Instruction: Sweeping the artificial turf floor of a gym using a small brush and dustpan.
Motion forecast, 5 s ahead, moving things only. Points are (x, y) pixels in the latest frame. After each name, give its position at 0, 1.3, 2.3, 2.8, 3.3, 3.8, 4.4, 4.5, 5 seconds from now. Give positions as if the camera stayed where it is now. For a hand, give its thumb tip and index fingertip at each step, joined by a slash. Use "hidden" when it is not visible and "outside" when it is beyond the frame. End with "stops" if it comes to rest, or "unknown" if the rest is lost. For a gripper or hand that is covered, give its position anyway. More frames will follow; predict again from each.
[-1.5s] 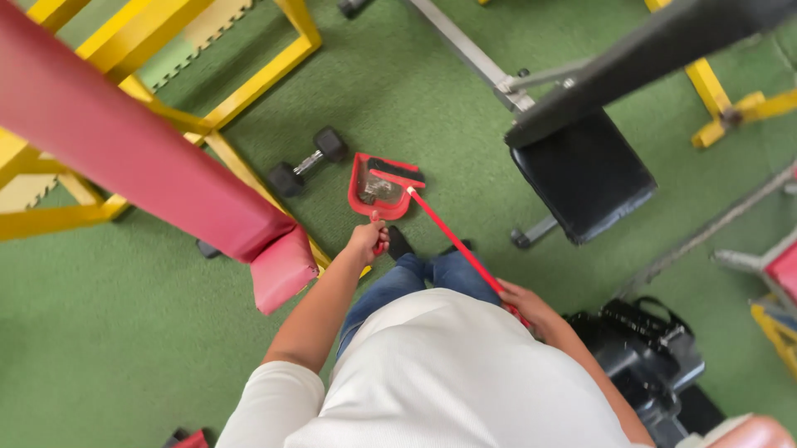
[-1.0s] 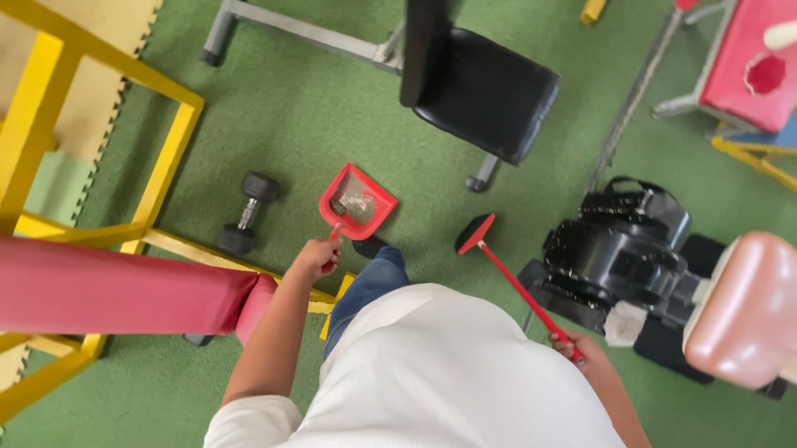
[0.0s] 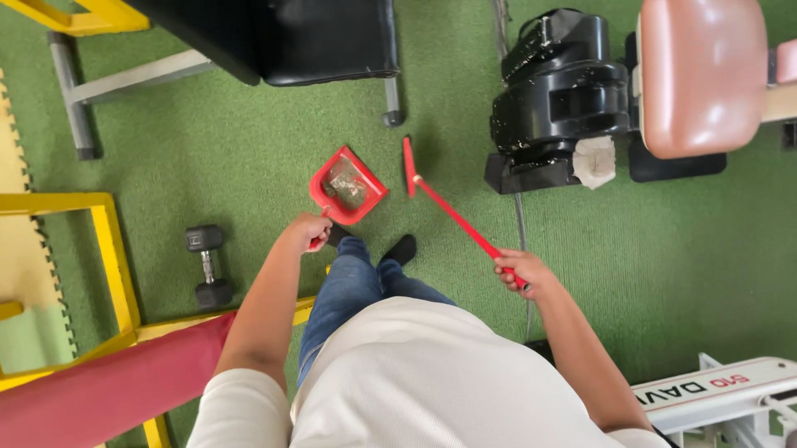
red long-handled dustpan: (346, 188) (453, 149) (463, 27) outside outside outside outside outside outside
small red broom: (458, 220) (489, 153) (541, 6) outside outside outside outside outside outside
left hand: (332, 221)/(328, 226) (410, 178)/(406, 188) (455, 74)/(454, 85) (492, 50)/(492, 55) (501, 48)/(503, 54) outside/(497, 5) outside outside outside
right hand: (497, 259)/(493, 250) (502, 237)/(508, 212) (577, 61)/(568, 59) outside (586, 18)/(566, 3) outside outside outside outside

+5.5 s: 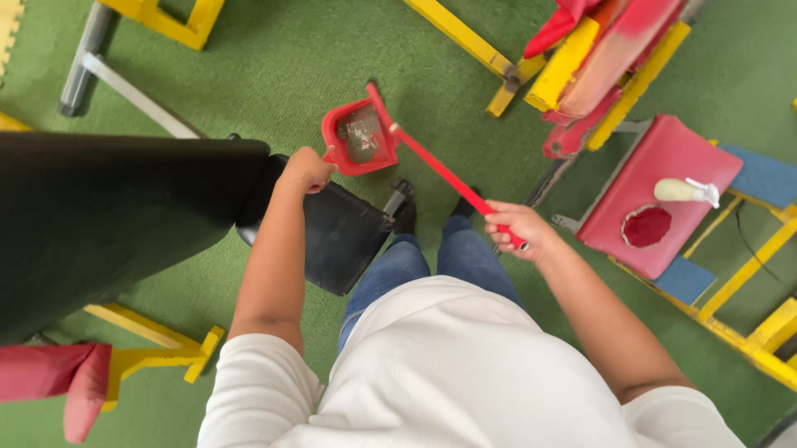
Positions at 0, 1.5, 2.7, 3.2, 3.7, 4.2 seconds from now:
red long-handled dustpan: (357, 137) (356, 159) (256, 74) (245, 101) (246, 111) (294, 123)
small red broom: (442, 172) (417, 141) (320, 19) (181, 1) (260, 18) (127, 43)
left hand: (335, 170)/(324, 180) (366, 189)/(369, 200) (294, 106)/(301, 114) (294, 131)/(304, 136) (293, 107)/(303, 113) (366, 99)/(371, 96)
right hand: (490, 216)/(481, 201) (466, 154)/(456, 145) (376, 33)/(365, 16) outside outside (172, 8)/(173, 10)

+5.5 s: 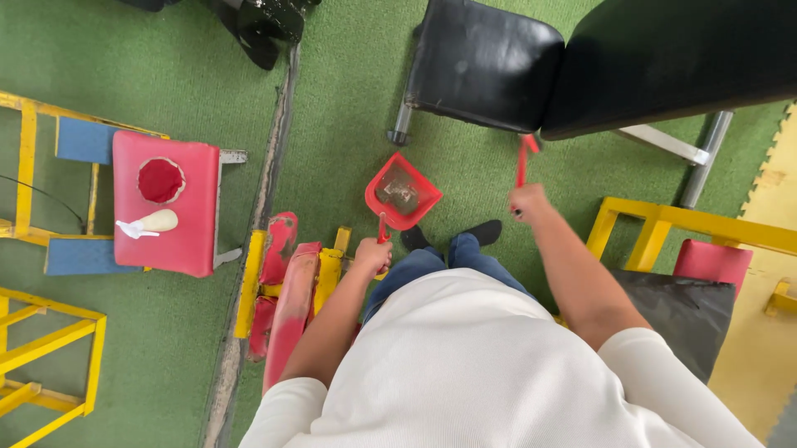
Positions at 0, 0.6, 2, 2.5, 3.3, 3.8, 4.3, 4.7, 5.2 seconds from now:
red long-handled dustpan: (400, 194) (376, 203) (298, 115) (301, 129) (202, 100) (156, 107) (120, 109) (119, 110) (110, 93)
small red broom: (522, 169) (435, 226) (352, 59) (329, 24) (172, 72) (107, 43) (56, 38) (111, 39) (7, 1)
left hand: (391, 244)/(390, 247) (386, 242)/(386, 252) (335, 148)/(337, 153) (321, 135)/(325, 139) (245, 123)/(251, 127) (186, 100)/(189, 102) (146, 86)/(149, 85) stops
right hand: (514, 198)/(518, 196) (477, 253)/(471, 247) (388, 91)/(392, 90) (380, 29)/(377, 28) (274, 68)/(250, 52) (146, 19)/(146, 18) (106, 36)/(95, 27) outside outside

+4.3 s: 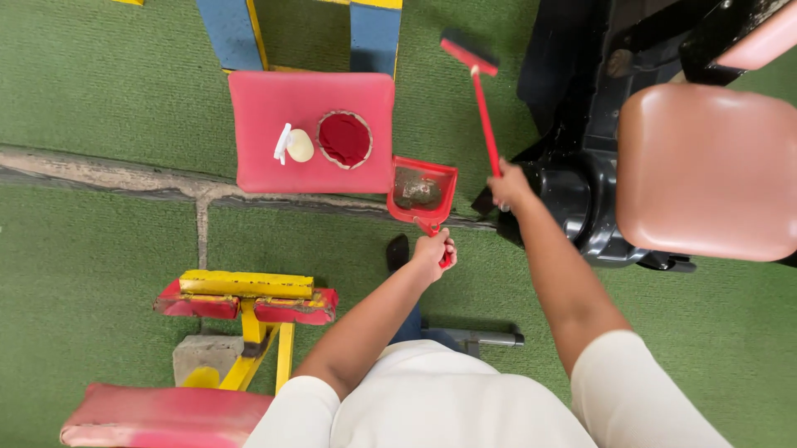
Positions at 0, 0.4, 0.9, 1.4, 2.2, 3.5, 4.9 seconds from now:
red long-handled dustpan: (420, 193) (418, 192) (435, 190) (445, 186) (450, 135) outside outside
small red broom: (484, 118) (489, 234) (517, 107) (524, 174) (507, 116) outside outside
left hand: (446, 227)/(448, 239) (448, 230)/(449, 243) (451, 232)/(451, 243) (459, 227)/(460, 236) (466, 170)/(469, 179) (475, 24)/(477, 32) outside
right hand: (490, 180)/(498, 158) (540, 279)/(533, 257) (528, 157)/(527, 155) (580, 202)/(566, 187) (553, 168)/(544, 136) outside outside

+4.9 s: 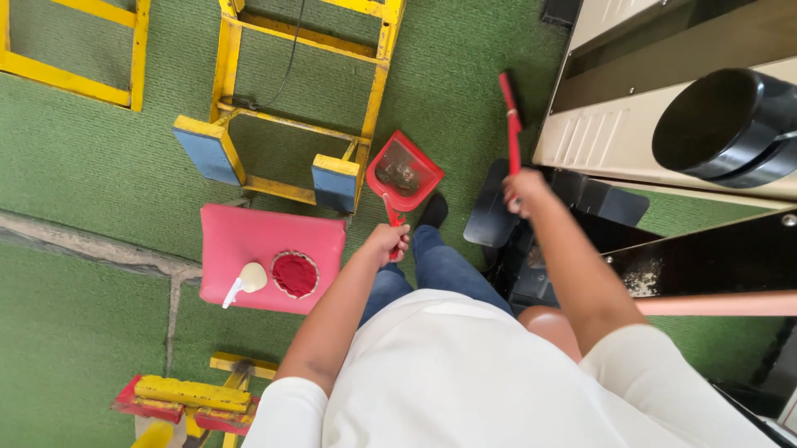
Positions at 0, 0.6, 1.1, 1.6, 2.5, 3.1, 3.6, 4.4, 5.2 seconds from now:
red long-handled dustpan: (402, 173) (406, 169) (406, 169) (415, 107) (389, 72) (392, 79) (403, 63) outside outside
small red broom: (513, 143) (523, 135) (488, 175) (494, 100) outside (485, 17) (470, 61) outside outside
left hand: (409, 226)/(405, 237) (403, 205)/(400, 216) (411, 207)/(405, 218) (411, 175)/(407, 183) (419, 124)/(419, 135) (431, 141)/(430, 145) (424, 116)/(420, 121) (435, 9)/(428, 17) outside
right hand: (505, 182)/(507, 185) (556, 188)/(550, 169) (501, 223)/(501, 210) (510, 176)/(506, 158) (464, 49)/(462, 43) (521, 74)/(523, 58) (467, 116)/(470, 108) outside outside

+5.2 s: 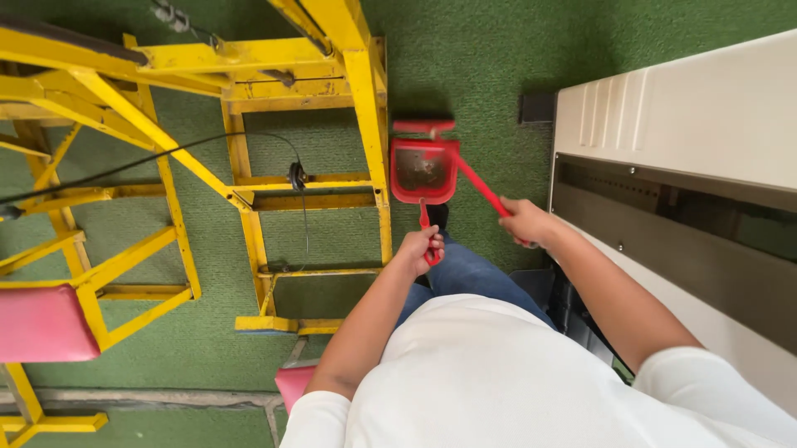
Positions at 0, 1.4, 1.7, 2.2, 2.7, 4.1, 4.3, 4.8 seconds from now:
red long-handled dustpan: (423, 172) (449, 127) (456, 77) (442, 62) (440, 41) (429, 11) (428, 18) (416, 111)
small red broom: (471, 175) (552, 97) (593, 24) (491, 110) outside outside outside outside
left hand: (435, 225)/(435, 232) (450, 190)/(448, 198) (449, 148)/(445, 157) (427, 119)/(421, 124) (423, 96)/(417, 102) (461, 75)/(470, 87) (464, 77)/(472, 84) (467, 183)/(467, 191)
right hand: (500, 222)/(498, 198) (593, 140)/(582, 125) (584, 61)/(591, 51) (495, 160)/(503, 140) (586, 40)/(586, 22) outside (544, 11)/(529, 12) outside

